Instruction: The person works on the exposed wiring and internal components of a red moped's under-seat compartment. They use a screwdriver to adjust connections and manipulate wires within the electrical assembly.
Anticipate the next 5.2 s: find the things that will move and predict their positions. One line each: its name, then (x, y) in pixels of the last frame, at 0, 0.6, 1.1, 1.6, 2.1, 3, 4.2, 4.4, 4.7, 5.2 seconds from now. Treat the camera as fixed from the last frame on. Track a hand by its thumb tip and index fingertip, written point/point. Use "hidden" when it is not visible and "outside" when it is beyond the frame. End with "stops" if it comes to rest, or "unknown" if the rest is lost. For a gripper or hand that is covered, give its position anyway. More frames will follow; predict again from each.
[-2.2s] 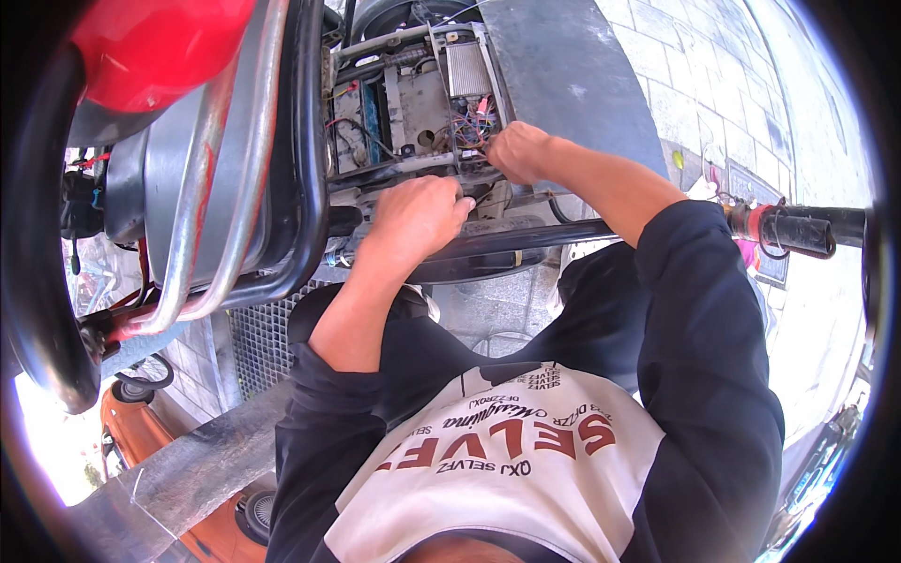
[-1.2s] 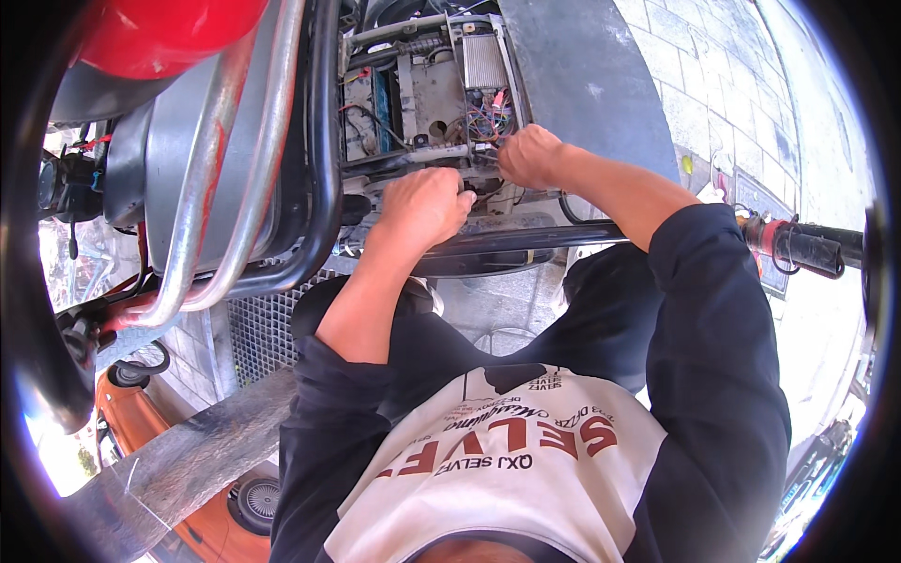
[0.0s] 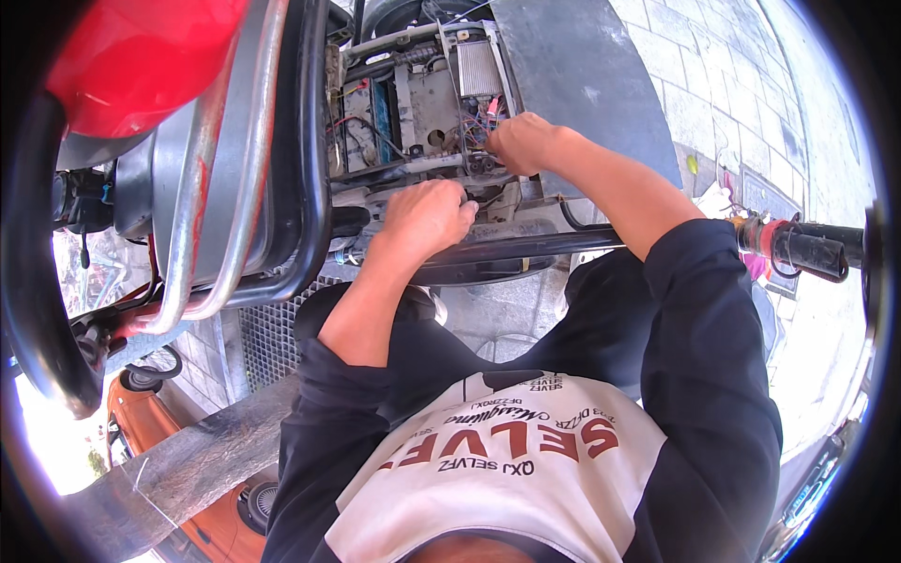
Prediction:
metal screwdriver: (486, 135) (482, 146) (478, 155) (491, 147) (521, 156) (513, 199) (492, 145) (489, 150) (489, 155) (487, 179)
left hand: (471, 209)/(449, 210) (473, 210)/(449, 211) (466, 166)/(463, 159) (475, 161)/(469, 156) (476, 158)/(471, 160) (475, 171)/(477, 169) (471, 160)/(465, 151) (471, 161)/(465, 154) (470, 166)/(467, 159) (467, 170)/(470, 167)
right hand: (509, 161)/(506, 155) (503, 160)/(503, 158) (505, 160)/(505, 158) (512, 150)/(513, 151) (566, 149)/(561, 145) (537, 206)/(544, 209) (528, 144)/(512, 132) (523, 151)/(510, 138) (529, 160)/(517, 153) (503, 204)/(505, 201)

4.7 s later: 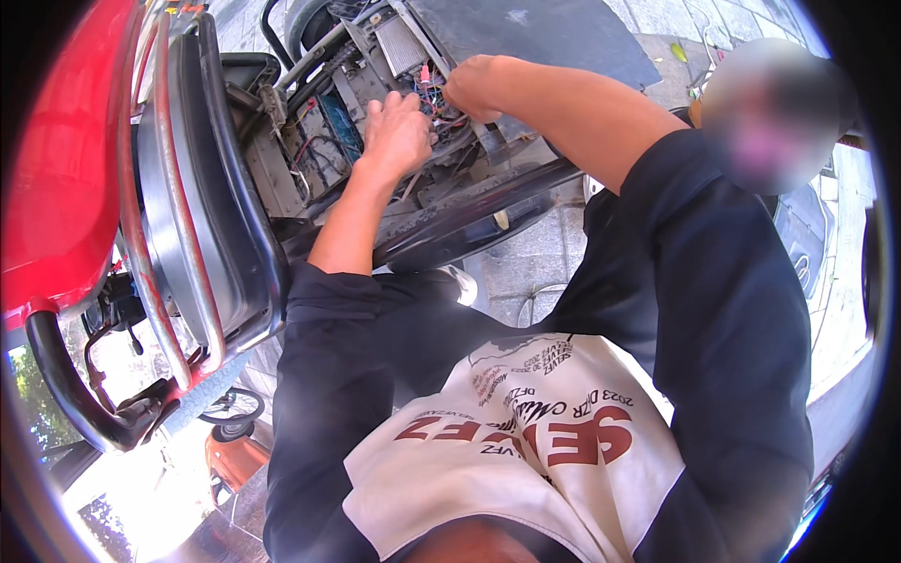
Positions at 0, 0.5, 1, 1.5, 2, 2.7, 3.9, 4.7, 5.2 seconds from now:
metal screwdriver: (445, 121) (452, 144) (448, 124) (442, 117) (440, 115) (441, 120) hidden (454, 124) (450, 122)
right hand: (486, 110)/(475, 107) (478, 164)/(481, 158) (493, 126)/(498, 127) (479, 96)/(473, 95) (478, 94)/(463, 93) (469, 104)/(460, 101) (479, 94)/(476, 93) (498, 153)/(494, 136) (485, 151)/(483, 136)

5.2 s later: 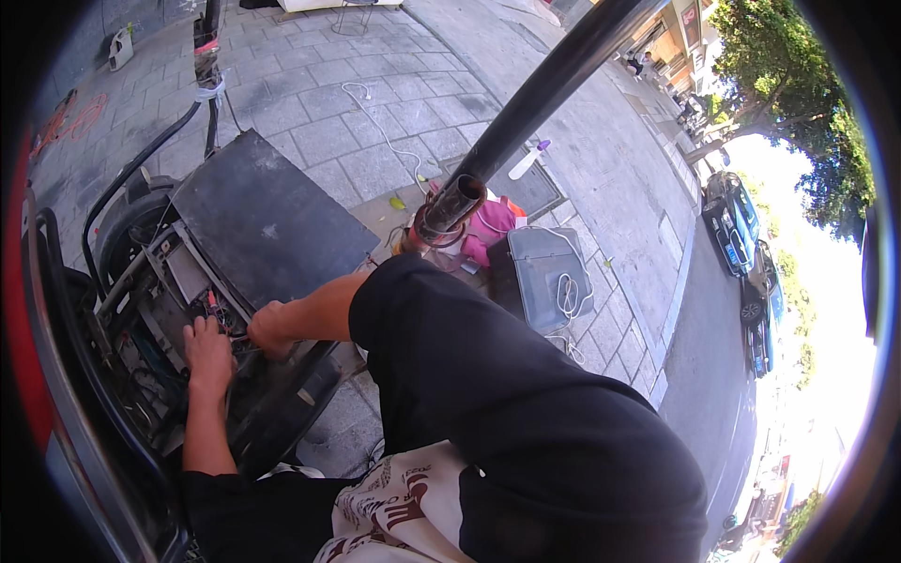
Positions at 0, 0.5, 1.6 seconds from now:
right hand: (274, 355)/(268, 343) (268, 372)/(269, 366) (247, 324)/(241, 325)

